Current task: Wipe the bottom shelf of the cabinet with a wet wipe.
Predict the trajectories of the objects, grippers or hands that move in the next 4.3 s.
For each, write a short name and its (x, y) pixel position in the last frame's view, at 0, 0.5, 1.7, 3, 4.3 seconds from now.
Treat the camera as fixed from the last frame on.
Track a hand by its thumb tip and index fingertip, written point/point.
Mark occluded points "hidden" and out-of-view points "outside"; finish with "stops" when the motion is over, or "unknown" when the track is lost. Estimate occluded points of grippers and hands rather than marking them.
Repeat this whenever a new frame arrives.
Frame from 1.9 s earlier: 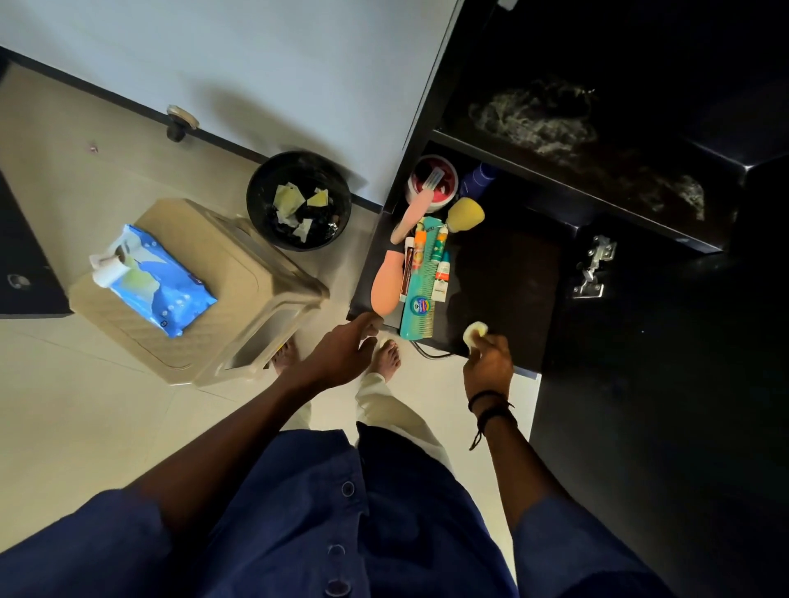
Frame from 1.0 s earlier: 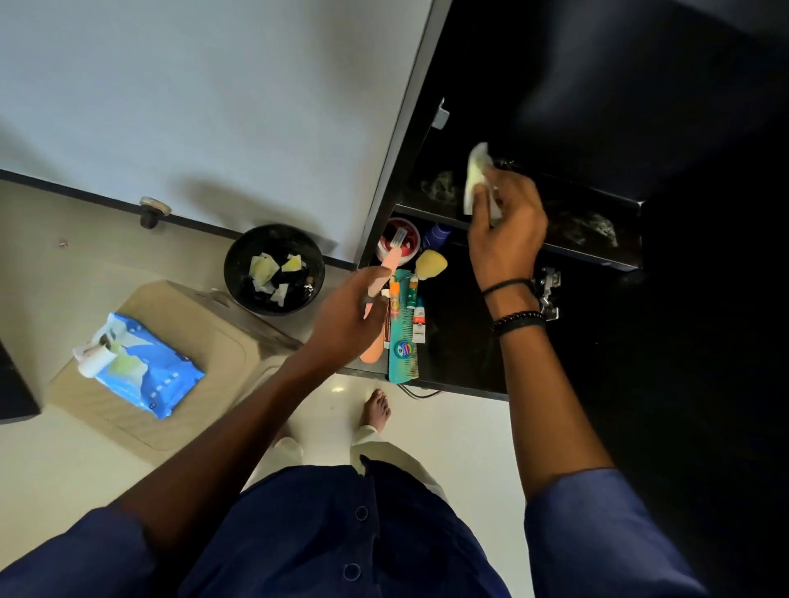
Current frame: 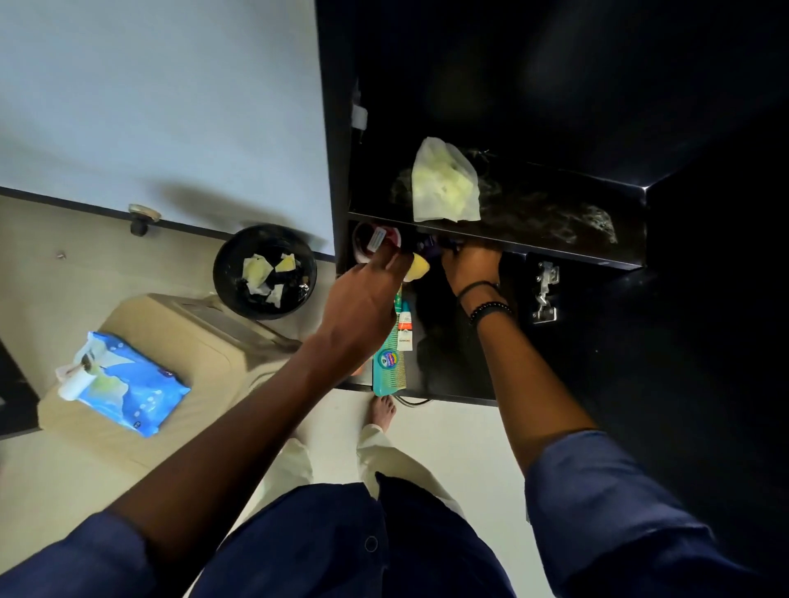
dark blue bottle: (432, 245) (523, 279) (538, 271) stops
round white jar with red lid: (376, 240) (376, 240) hidden (504, 296) (493, 294)
yellow bottle: (417, 266) (417, 266) (417, 266) (527, 302) (528, 311)
left hand: (383, 305)/(408, 257) (498, 275)/(506, 257) (389, 275)/(392, 239) (502, 322)/(504, 269) (382, 335)/(372, 312)
right hand: (447, 241)/(454, 233) (534, 264)/(544, 261) (433, 280)/(439, 248) (529, 316)/(541, 292) (393, 304)/(417, 297)

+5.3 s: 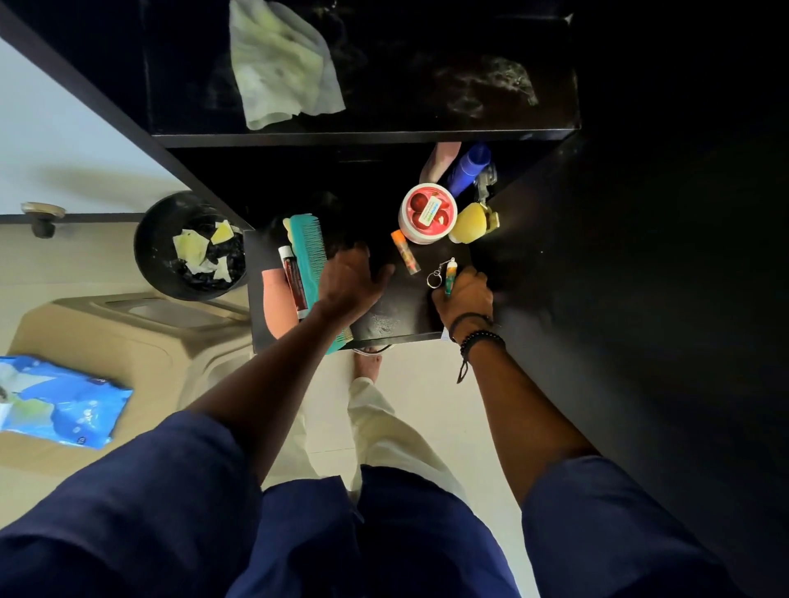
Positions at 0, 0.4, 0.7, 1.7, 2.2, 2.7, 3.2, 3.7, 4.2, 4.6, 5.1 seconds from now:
yellowish wet wipe: (282, 64) (282, 64) (282, 64) (282, 64) (282, 64) (282, 64) (282, 64) (282, 64) (282, 64) (265, 73) (314, 279)
orange lip balm stick: (406, 252) (405, 248) (437, 274) (385, 269) (385, 269) hidden hidden hidden hidden hidden hidden
green keychain tube: (450, 276) (452, 263) (449, 260) (465, 263) stops
small white tube with teal cap: (446, 332) (447, 314) (450, 307) (458, 287) stops
teal comb: (312, 271) (312, 271) (312, 271) (313, 281) (326, 280) (401, 265) (411, 264) (411, 267) (423, 273) stops
peach pink bottle: (280, 302) (280, 302) (280, 302) (278, 289) (303, 286) (392, 290) (391, 283) (397, 301) stops
white and maroon tube: (293, 279) (293, 279) (293, 279) (293, 279) (339, 273) (381, 268) (401, 280) stops
left hand: (395, 261)/(369, 262) (423, 261)/(404, 268) (448, 291)/(429, 294) (301, 296)/(264, 290) (318, 300)/(300, 293) (405, 303)/(386, 282) (395, 287)/(373, 274) (391, 305)/(374, 287) (329, 266)/(310, 250) (291, 267)/(279, 257) (255, 298)/(251, 296)
right hand: (440, 287)/(465, 276) (458, 273)/(467, 259) (462, 273)/(464, 248) (320, 308)/(344, 291) (321, 324)/(330, 311) (416, 314)/(420, 291) (426, 301)/(444, 274) (425, 306)/(448, 276) (329, 188)/(362, 167) (273, 115)/(288, 105) (315, 294)/(331, 268)

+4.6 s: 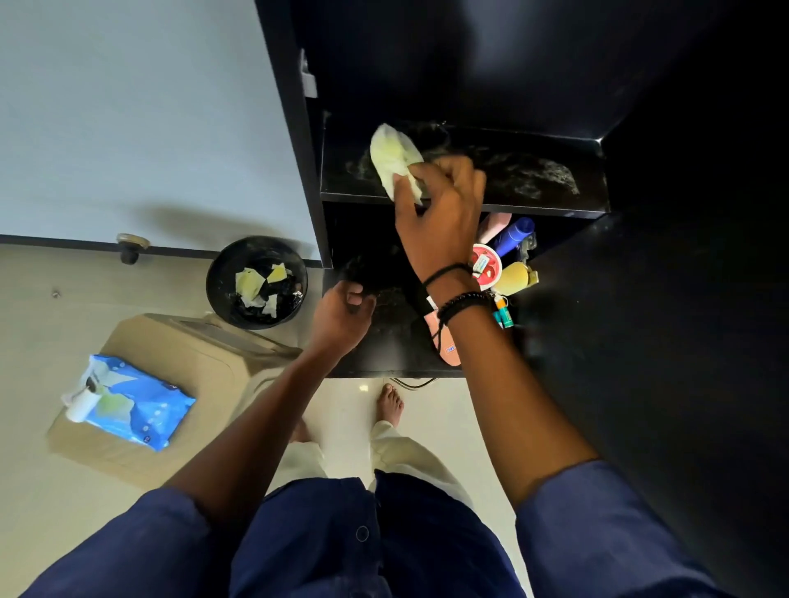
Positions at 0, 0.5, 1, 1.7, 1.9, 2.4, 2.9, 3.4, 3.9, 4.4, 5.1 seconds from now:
yellowish wet wipe: (396, 160) (378, 313) (409, 258) (360, 279) (400, 237) (394, 324) (377, 333) (378, 353) (394, 357) (328, 307) (348, 276)
left hand: (371, 298)/(359, 290) (334, 322)/(327, 320) (322, 335)/(310, 324) (321, 333)/(313, 325) (316, 335)/(313, 329) (308, 350)/(313, 357) (300, 349)/(307, 357) (296, 364)/(303, 369) (296, 367)/(301, 371) (277, 371)/(297, 361) (290, 356)/(305, 348)
right hand: (402, 187)/(410, 181) (380, 324)/(394, 304) (366, 287)/(394, 260) (348, 310)/(364, 275) (371, 258)/(398, 235) (360, 354)/(388, 322) (349, 354)/(384, 324) (354, 387)/(374, 353) (375, 387)/(385, 359) (321, 339)/(318, 311) (334, 304)/(341, 272)

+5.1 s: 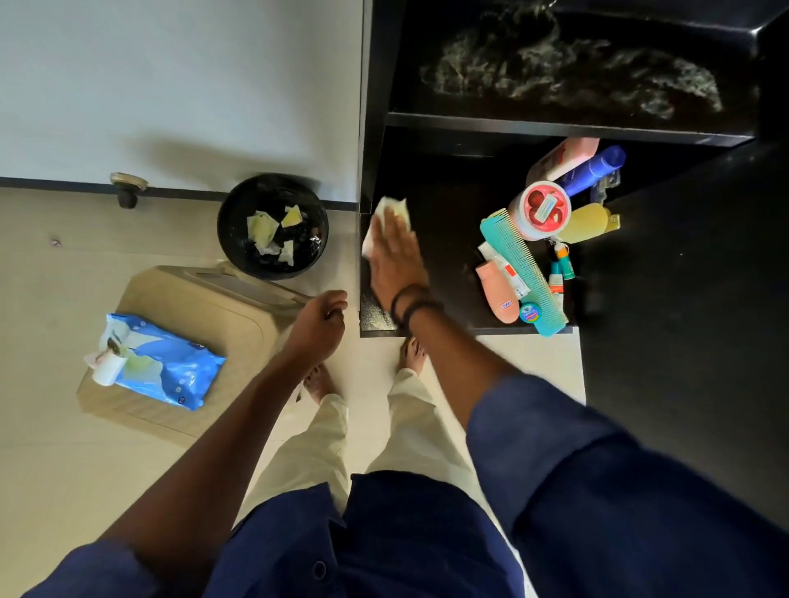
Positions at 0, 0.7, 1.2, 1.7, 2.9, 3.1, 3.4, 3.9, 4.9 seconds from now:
yellowish wet wipe: (387, 222) (500, 247) (573, 63) (710, 46) (723, 113) (600, 111) hidden hidden hidden
left hand: (331, 316)/(346, 306) (402, 286)/(409, 256) (406, 206)/(415, 172) (387, 218)/(395, 192) (394, 180)/(408, 145) (446, 168)/(472, 127) unknown
right hand: (374, 256)/(380, 218) (533, 229)/(537, 208) (543, 110)/(568, 63) (681, 71)/(684, 70) (684, 144)/(673, 127) (600, 122)/(592, 101) unknown

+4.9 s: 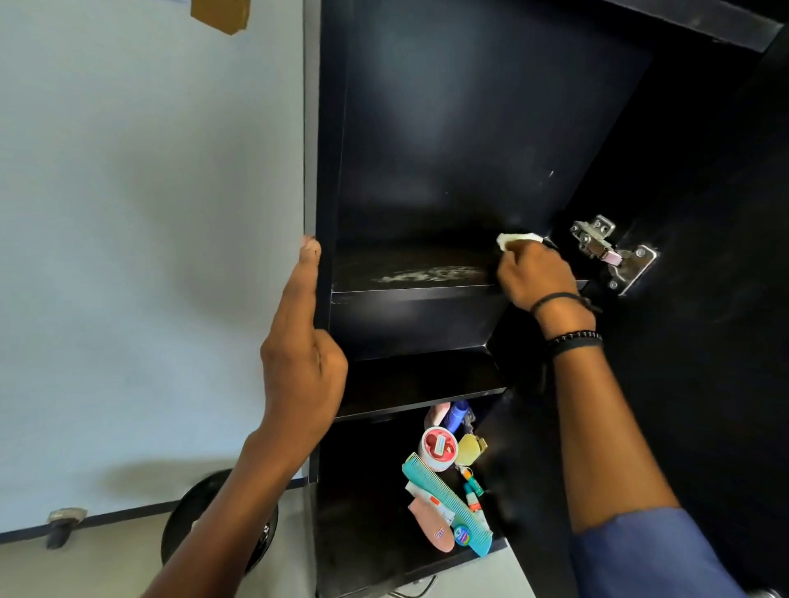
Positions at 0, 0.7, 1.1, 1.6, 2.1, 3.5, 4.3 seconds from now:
yellowish wet wipe: (518, 242) (382, 260) (540, 244) (362, 268) outside outside outside
left hand: (320, 319)/(311, 247) (310, 326)/(306, 253) (323, 323)/(309, 256) (306, 275)/(305, 196) outside (377, 22)/outside (384, 50)/outside
right hand: (496, 257)/(493, 251) (392, 300)/(378, 277) (542, 256)/(551, 263) (381, 256)/(363, 243) outside outside outside

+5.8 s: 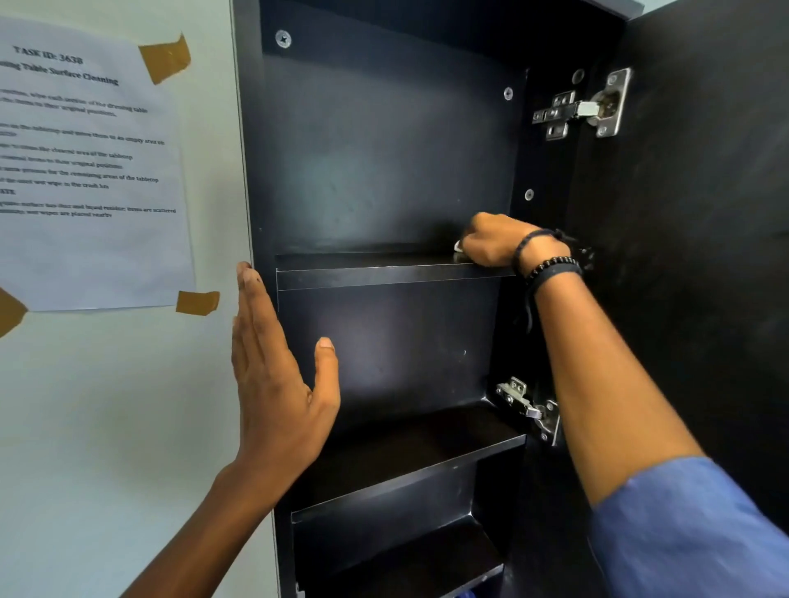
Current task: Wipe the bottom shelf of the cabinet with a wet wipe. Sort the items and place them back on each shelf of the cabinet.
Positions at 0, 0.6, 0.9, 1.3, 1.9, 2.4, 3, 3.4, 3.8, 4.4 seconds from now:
yellowish wet wipe: (460, 248) (254, 356) (164, 556) outside hidden hidden hidden hidden hidden hidden
peach pink bottle: hidden hidden hidden hidden hidden outside outside outside outside (344, 561)
left hand: (329, 335)/(255, 270) (221, 423)/(196, 361) outside/(133, 552) outside outside outside outside outside outside (342, 574)/(325, 557)
right hand: (457, 245)/(463, 250) (272, 359)/(244, 346) (189, 540)/(167, 524) outside outside outside outside outside outside outside

